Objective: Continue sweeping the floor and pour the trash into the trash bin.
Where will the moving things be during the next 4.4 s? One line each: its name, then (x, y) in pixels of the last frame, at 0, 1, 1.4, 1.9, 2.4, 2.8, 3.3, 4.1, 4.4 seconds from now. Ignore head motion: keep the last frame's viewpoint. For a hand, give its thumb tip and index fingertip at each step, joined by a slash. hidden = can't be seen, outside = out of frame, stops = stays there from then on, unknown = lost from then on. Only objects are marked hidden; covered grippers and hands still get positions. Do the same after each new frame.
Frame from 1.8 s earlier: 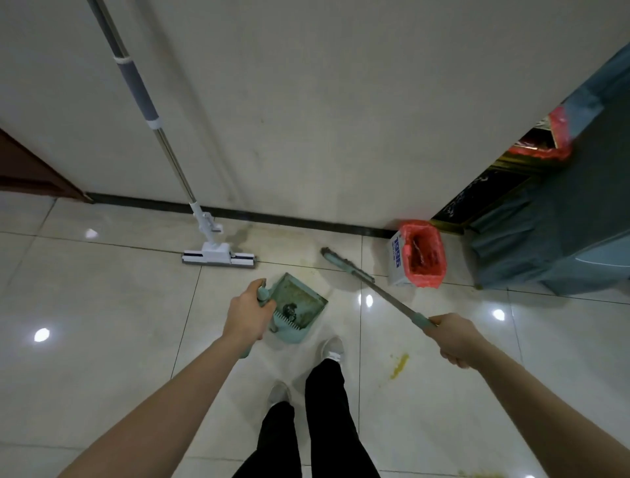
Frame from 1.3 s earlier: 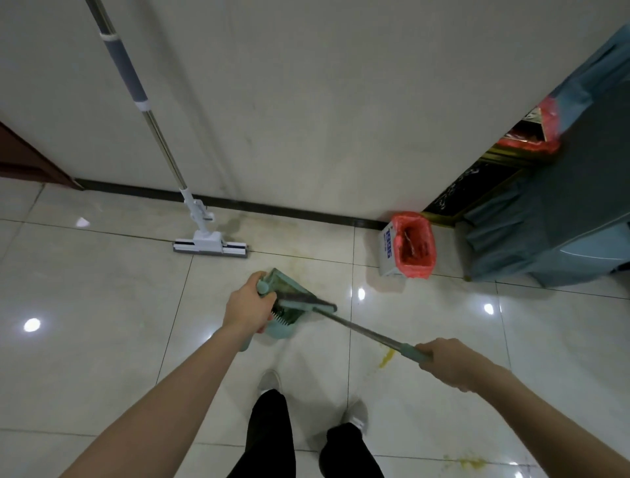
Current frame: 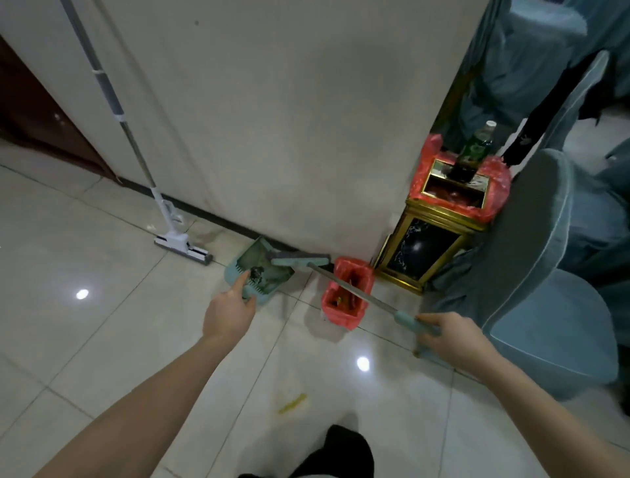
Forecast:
green long-handled dustpan: (258, 272) (489, 311) (500, 306) (509, 311) (516, 311) (516, 306) (520, 315) (342, 427) (280, 408)
green broom with metal handle: (354, 291) (625, 313) outside outside outside (621, 356) outside (493, 363) (390, 337)
left hand: (252, 294)/(245, 269) (527, 384)/(510, 335) (542, 424)/(535, 368) (554, 422)/(550, 378) (555, 423)/(551, 387) (553, 419)/(549, 387) (555, 421)/(546, 385) outside/(325, 446) (281, 443)/(253, 417)
right hand: (416, 335)/(411, 317) outside outside outside outside outside outside (553, 361)/(527, 344) (436, 328)/(426, 326)

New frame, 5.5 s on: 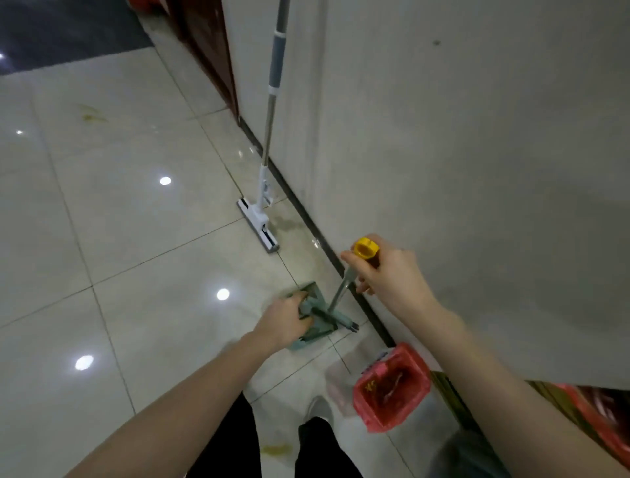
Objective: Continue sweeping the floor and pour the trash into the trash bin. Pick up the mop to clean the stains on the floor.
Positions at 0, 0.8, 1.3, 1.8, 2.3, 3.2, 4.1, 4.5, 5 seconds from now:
green long-handled dustpan: (309, 313) (268, 259) (268, 256) (260, 245) (320, 314) (320, 314) hidden hidden hidden
green broom with metal handle: (344, 288) (288, 228) (288, 220) (300, 269) (238, 179) hidden hidden hidden hidden
white sponge mop: (277, 61) (277, 61) (277, 61) (277, 61) (277, 61) (232, 26) (80, 8) (117, 60) (94, 107)
left hand: (313, 317)/(311, 295) (309, 290)/(314, 264) (315, 281)/(315, 268) (301, 264)/(311, 245) (248, 83)/(248, 82) (224, 29)/(219, 18) (63, 6)/outside (99, 53)/(108, 45) (98, 101)/(101, 110)
right hand: (343, 252)/(354, 257) (310, 209)/(324, 227) (317, 203)/(327, 220) (282, 136)/(301, 150) (253, 5)/outside outside outside (89, 7)/(100, 14) (83, 99)/(82, 97)

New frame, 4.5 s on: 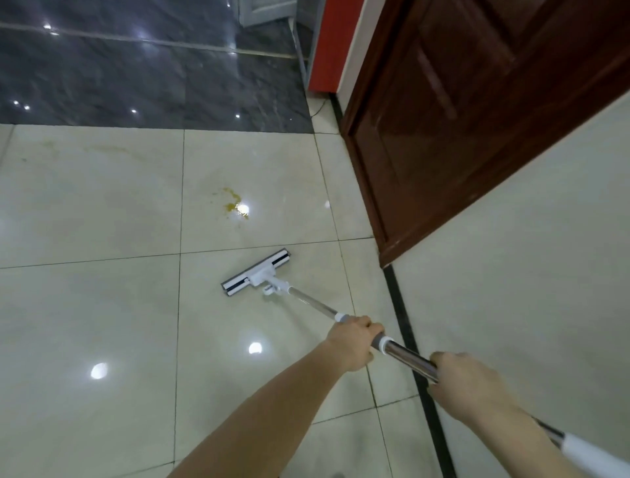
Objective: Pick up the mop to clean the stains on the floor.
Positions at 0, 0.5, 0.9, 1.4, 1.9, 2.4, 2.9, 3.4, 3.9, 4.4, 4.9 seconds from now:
white sponge mop: (374, 339) (337, 441) outside (345, 454) (260, 261) (227, 195) (263, 324) (255, 360) (145, 222) (97, 109) (62, 33)
left hand: (368, 351)/(378, 330) outside/(355, 471) outside outside (295, 302)/(290, 294) (252, 231)/(246, 221) (319, 364)/(302, 345) (310, 400)/(294, 386) (188, 248)/(183, 243) (139, 119)/(137, 125) (98, 34)/(99, 43)
right hand: (434, 380)/(432, 372) outside outside outside (309, 373)/(292, 344) (254, 271)/(256, 238) (374, 464)/(337, 423) outside/(329, 470) (199, 295)/(175, 271) (142, 116)/(122, 111) (113, 22)/(92, 24)

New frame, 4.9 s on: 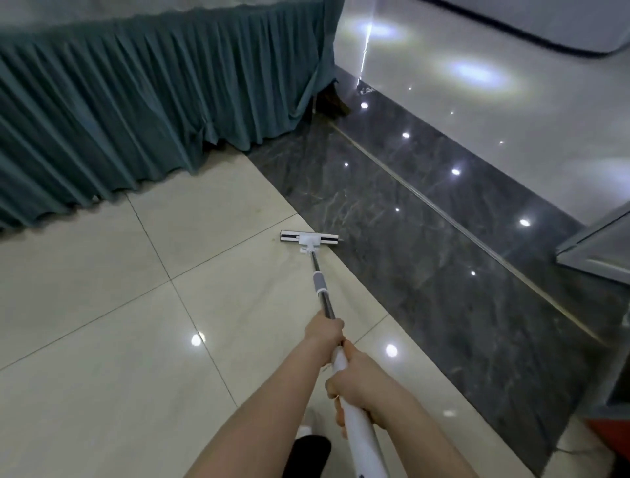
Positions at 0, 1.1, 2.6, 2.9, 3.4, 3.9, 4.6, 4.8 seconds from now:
white sponge mop: (320, 282) (436, 298) (326, 136) (340, 106) (365, 89) (404, 70) (479, 52) (489, 53)
left hand: (339, 322)/(336, 318) (459, 324)/(440, 318) (345, 158)/(340, 163) (358, 126)/(352, 130) (378, 104)/(373, 113) (404, 87)/(399, 96) (465, 63)/(464, 64) (475, 64)/(470, 68)
right hand: (337, 386)/(327, 344) (548, 384)/(508, 357) (383, 153)/(360, 145) (395, 113)/(372, 111) (420, 85)/(394, 84) (449, 50)/(429, 58) (503, 34)/(497, 41) (516, 32)/(511, 38)

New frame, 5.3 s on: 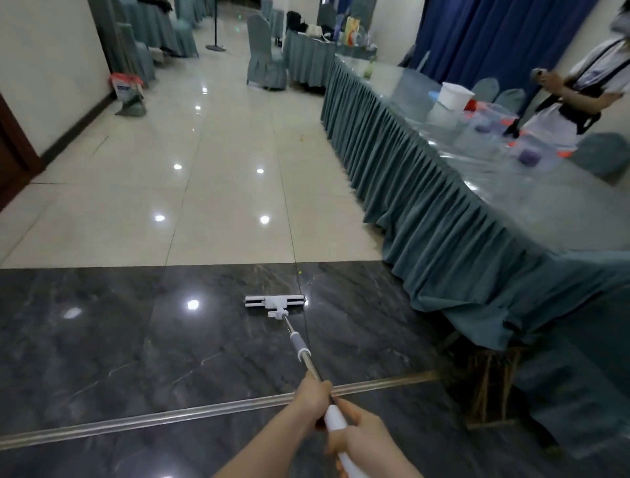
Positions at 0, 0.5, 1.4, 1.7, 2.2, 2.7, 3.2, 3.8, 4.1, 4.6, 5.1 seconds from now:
white sponge mop: (299, 344) (371, 377) (313, 219) (314, 183) (326, 131) (316, 103) (313, 87) (314, 74) (310, 68) (305, 66) (321, 74)
left hand: (329, 387)/(329, 382) (385, 421)/(391, 422) (322, 250)/(321, 251) (323, 206)/(320, 209) (330, 152)/(329, 152) (321, 121)/(320, 123) (316, 103)/(315, 101) (319, 88)/(318, 89) (315, 81)/(316, 82) (310, 78)/(308, 80) (327, 87)/(325, 89)
right hand: (333, 458)/(315, 406) outside/(395, 459) (315, 250)/(310, 247) (318, 205)/(315, 202) (328, 140)/(329, 137) (320, 108)/(318, 105) (315, 90)/(313, 89) (319, 75)/(318, 75) (316, 68)/(314, 66) (311, 67)/(309, 66) (329, 75)/(328, 72)

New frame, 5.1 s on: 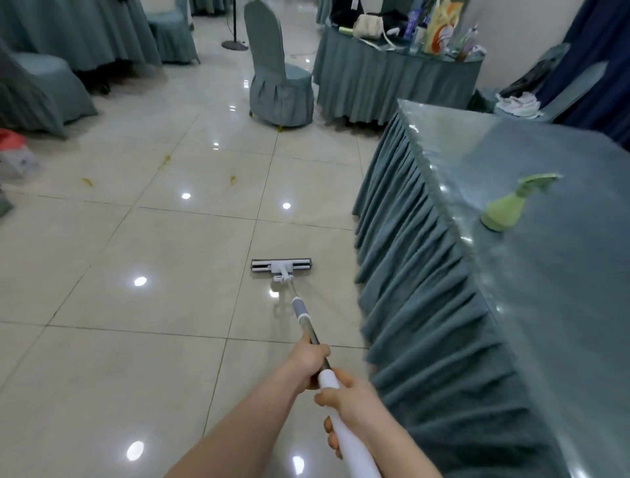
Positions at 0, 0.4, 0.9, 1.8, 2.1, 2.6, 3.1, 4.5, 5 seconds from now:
white sponge mop: (300, 309) (380, 460) (357, 343) (298, 148) (289, 112) (265, 82) (261, 59) (340, 50) (345, 47)
left hand: (326, 353)/(322, 343) outside (377, 397)/(366, 375) (318, 176)/(311, 173) (306, 136)/(302, 133) (282, 99)/(282, 98) (276, 74)/(273, 76) (345, 62)/(343, 63) (349, 60)/(346, 63)
right hand: (321, 405)/(314, 385) outside (384, 465)/(376, 436) (324, 175)/(313, 167) (312, 130)/(303, 128) (291, 93)/(283, 95) (287, 62)/(279, 65) (366, 48)/(361, 51) (371, 43)/(366, 43)

